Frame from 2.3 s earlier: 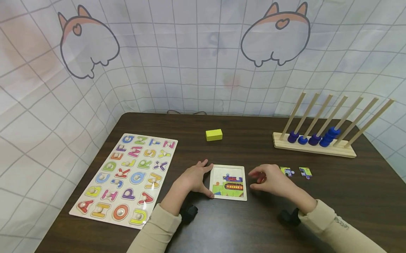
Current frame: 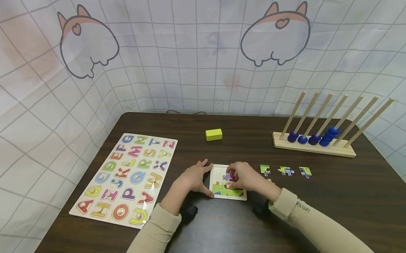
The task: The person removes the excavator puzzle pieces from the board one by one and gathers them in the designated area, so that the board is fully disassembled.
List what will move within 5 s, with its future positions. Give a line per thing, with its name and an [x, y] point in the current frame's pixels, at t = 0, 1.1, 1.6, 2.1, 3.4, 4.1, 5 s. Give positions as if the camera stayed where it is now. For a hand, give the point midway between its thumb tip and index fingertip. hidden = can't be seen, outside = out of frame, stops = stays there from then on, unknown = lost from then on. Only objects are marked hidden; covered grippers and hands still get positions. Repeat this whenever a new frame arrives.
purple and red jigsaw piece (excavator body): [228, 179] [230, 180] [241, 179] [256, 179] [290, 184] stops
right hand: [226, 179] [229, 178] [239, 178] [253, 176] [286, 182] stops

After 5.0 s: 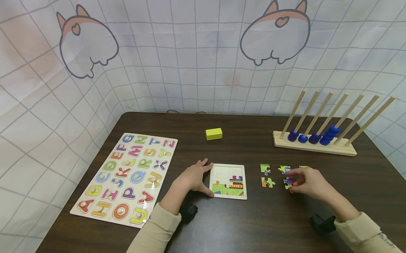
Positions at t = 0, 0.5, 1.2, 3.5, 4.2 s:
purple and blue striped jigsaw piece (excavator rear): [237, 180] [237, 180] [237, 180] [237, 179] [245, 178]
right hand: [283, 181] [271, 178] [249, 177] [234, 179] [245, 177]

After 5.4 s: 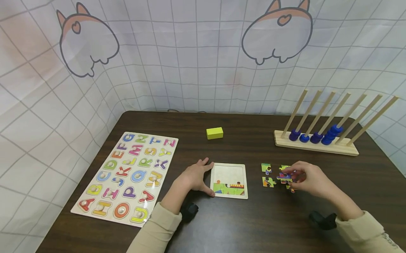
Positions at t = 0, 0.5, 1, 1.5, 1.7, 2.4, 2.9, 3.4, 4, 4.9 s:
purple and blue striped jigsaw piece (excavator rear): [285, 177] [299, 181] [309, 184] [312, 185] stops
right hand: [282, 177] [296, 180] [306, 183] [309, 183] [309, 183] [299, 182] [282, 179] [265, 177] [247, 177] [222, 182]

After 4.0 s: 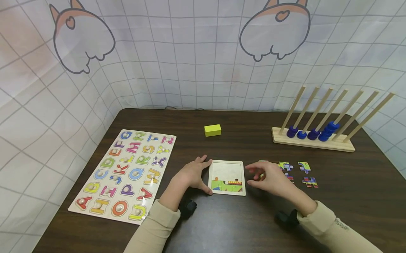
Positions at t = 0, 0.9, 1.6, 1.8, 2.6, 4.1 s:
green corner jigsaw piece with blue patch: [217, 185] [217, 185] [217, 184] [217, 184] [217, 184] [228, 185]
right hand: [245, 174] [220, 180] [217, 182] [218, 183] [218, 183] [228, 183]

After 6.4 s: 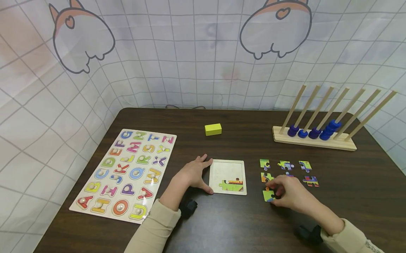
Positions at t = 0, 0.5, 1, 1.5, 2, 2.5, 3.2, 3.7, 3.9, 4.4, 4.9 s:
green edge jigsaw piece with side tabs: [227, 186] [227, 186] [227, 186] [227, 186] [228, 186] [227, 186] [227, 186] [227, 185] [228, 185] [237, 186] [257, 188]
right hand: [264, 192] [254, 188] [239, 183] [229, 182] [229, 185] [229, 185] [230, 184] [230, 183] [231, 182] [239, 183] [259, 186]

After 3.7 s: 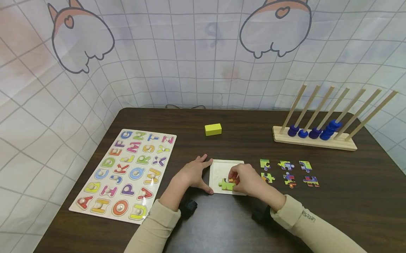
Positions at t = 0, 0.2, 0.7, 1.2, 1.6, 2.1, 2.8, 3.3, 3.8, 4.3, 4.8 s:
green edge jigsaw piece with side tabs: [227, 185] [228, 185] [237, 186] [257, 188] [274, 192] [291, 196] [293, 199] stops
right hand: [230, 183] [231, 182] [239, 183] [259, 186] [275, 189] [292, 192] [293, 196] [290, 193] [277, 187] [261, 184] [247, 182]

